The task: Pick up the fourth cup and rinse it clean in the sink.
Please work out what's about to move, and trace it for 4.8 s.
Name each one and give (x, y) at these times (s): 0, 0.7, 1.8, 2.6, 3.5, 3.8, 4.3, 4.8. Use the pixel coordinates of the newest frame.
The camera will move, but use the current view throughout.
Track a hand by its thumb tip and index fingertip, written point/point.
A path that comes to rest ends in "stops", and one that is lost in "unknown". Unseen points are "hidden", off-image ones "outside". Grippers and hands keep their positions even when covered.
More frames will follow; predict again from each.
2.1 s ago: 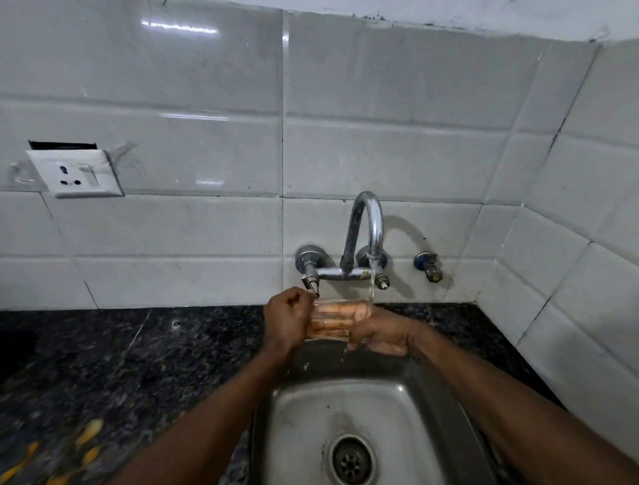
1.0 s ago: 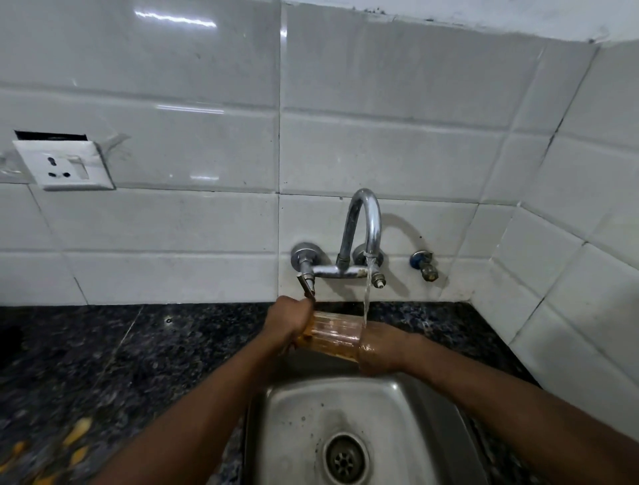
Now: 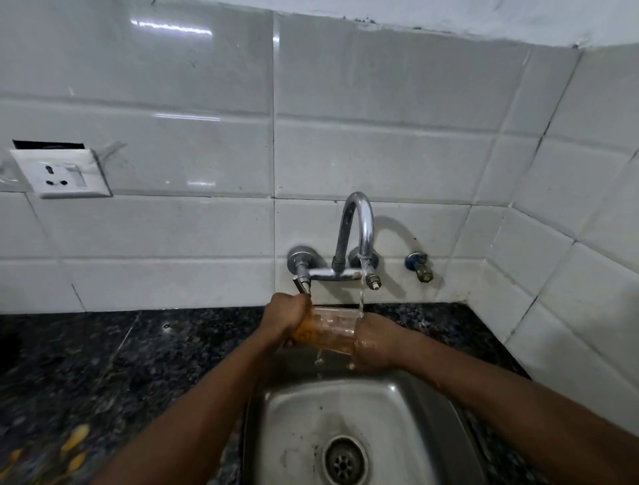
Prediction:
right hand: (339, 354)/(321, 329) (337, 352)/(320, 330) (338, 348)/(309, 330) (344, 355)/(325, 335) (336, 358)/(322, 341) (338, 353)/(319, 338) (343, 356)/(322, 336) (343, 364)/(320, 344)

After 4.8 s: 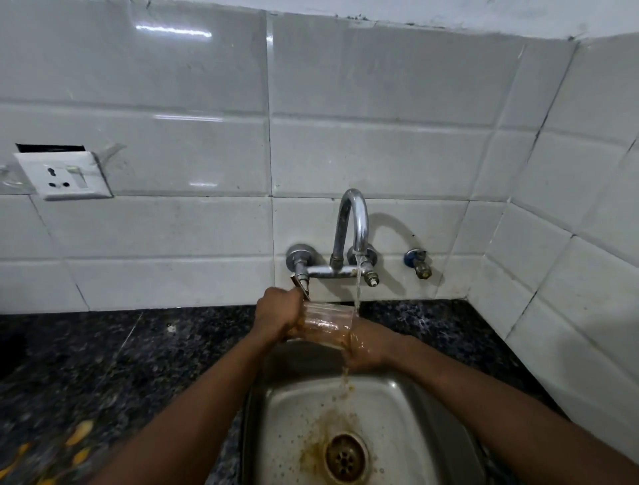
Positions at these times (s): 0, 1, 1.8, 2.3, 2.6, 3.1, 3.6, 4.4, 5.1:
clear drinking glass: (326, 324) (326, 315) (338, 313) (331, 315) (327, 319) (339, 327) (336, 313) (333, 311) (336, 302)
left hand: (297, 289)/(299, 307) (305, 292)/(313, 308) (323, 286)/(319, 293) (315, 286)/(316, 301) (314, 298)/(334, 313) (333, 286)/(326, 296) (323, 287)/(326, 301) (325, 281)/(322, 297) (314, 287)/(352, 310)
right hand: (340, 360)/(317, 340) (343, 282)/(340, 301) (347, 288)/(343, 303) (340, 282)/(343, 304) (312, 303)/(326, 307) (347, 300)/(349, 315) (342, 335)/(337, 302) (334, 335)/(331, 289) (317, 314)/(335, 264)

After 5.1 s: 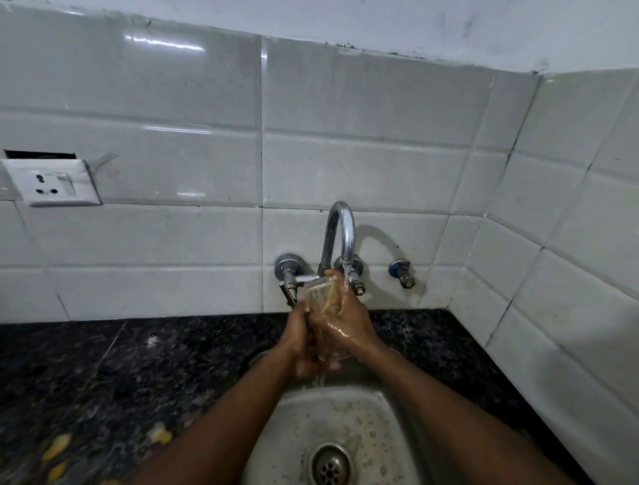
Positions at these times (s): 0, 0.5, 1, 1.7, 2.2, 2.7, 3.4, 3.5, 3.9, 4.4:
clear drinking glass: (324, 310) (327, 322) (318, 319) (335, 318) (325, 325) (339, 332) (334, 308) (324, 305) (322, 317) (314, 331)
left hand: (303, 296)/(340, 318) (302, 298)/(307, 303) (299, 291)/(300, 311) (328, 285)/(327, 298) (323, 286)/(321, 302) (303, 286)/(326, 312) (306, 288)/(308, 295) (295, 284)/(303, 299) (298, 294)/(306, 308) (286, 315)/(297, 327)
right hand: (306, 322)/(324, 273) (329, 302)/(334, 306) (322, 335)/(322, 299) (331, 349)/(328, 306) (317, 346)/(321, 308) (318, 329)/(336, 276) (323, 279)/(323, 294) (323, 278)/(323, 296) (334, 345)/(305, 319) (332, 350)/(315, 343)

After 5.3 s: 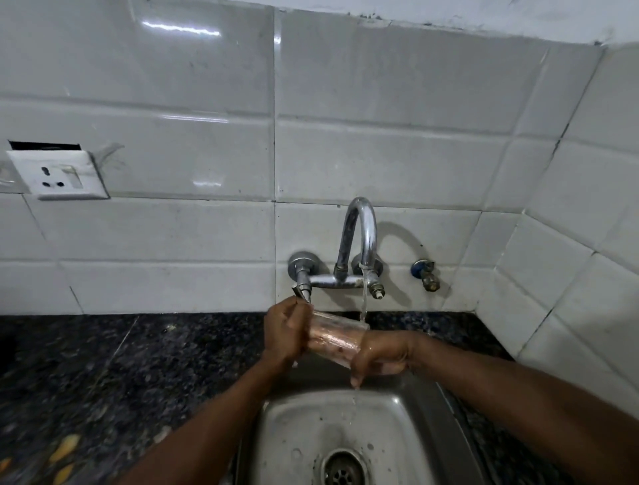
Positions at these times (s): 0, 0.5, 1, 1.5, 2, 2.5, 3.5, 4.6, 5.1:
clear drinking glass: (334, 338) (333, 337) (328, 335) (334, 344) (334, 339) (343, 329) (331, 337) (354, 325) (336, 351)
left hand: (306, 302)/(311, 317) (300, 309)/(309, 326) (305, 309)/(323, 323) (300, 323)/(312, 332) (309, 318)/(316, 327) (312, 341)/(330, 370) (309, 320)/(328, 334) (312, 350)/(330, 375) (338, 296)/(330, 297)
right hand: (349, 383)/(309, 358) (346, 368)/(308, 348) (334, 307)/(326, 324) (344, 311)/(331, 333) (350, 305)/(338, 326) (322, 325)/(338, 334) (346, 298)/(342, 320) (328, 302)/(347, 313) (352, 326)/(327, 339)

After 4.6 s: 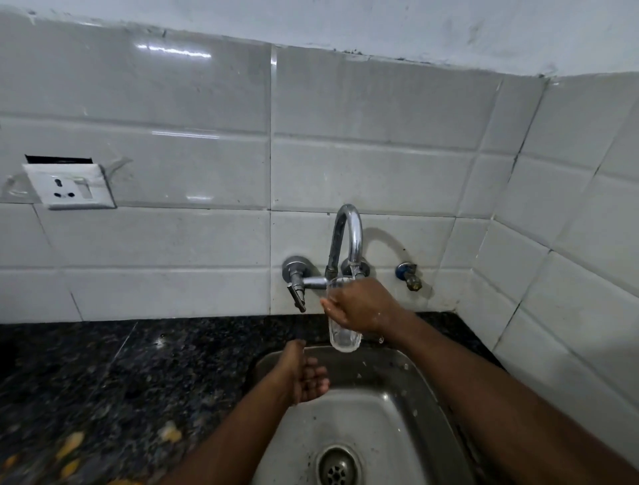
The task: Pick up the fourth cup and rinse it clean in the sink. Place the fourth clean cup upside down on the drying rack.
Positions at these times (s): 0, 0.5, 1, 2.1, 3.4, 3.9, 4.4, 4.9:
clear drinking glass: (344, 316) (329, 341) (328, 329) (352, 320) (295, 347) (119, 326) outside outside
left hand: (307, 343)/(323, 366) (330, 290)/(322, 292) (302, 304)/(302, 322) (329, 298)/(341, 309) (232, 355)/(231, 369) (21, 403)/(4, 415) outside outside
right hand: (321, 295)/(338, 306) (343, 319)/(320, 332) (322, 311)/(336, 294) (355, 311)/(370, 296) (269, 372)/(295, 327) (86, 352)/(126, 314) outside outside

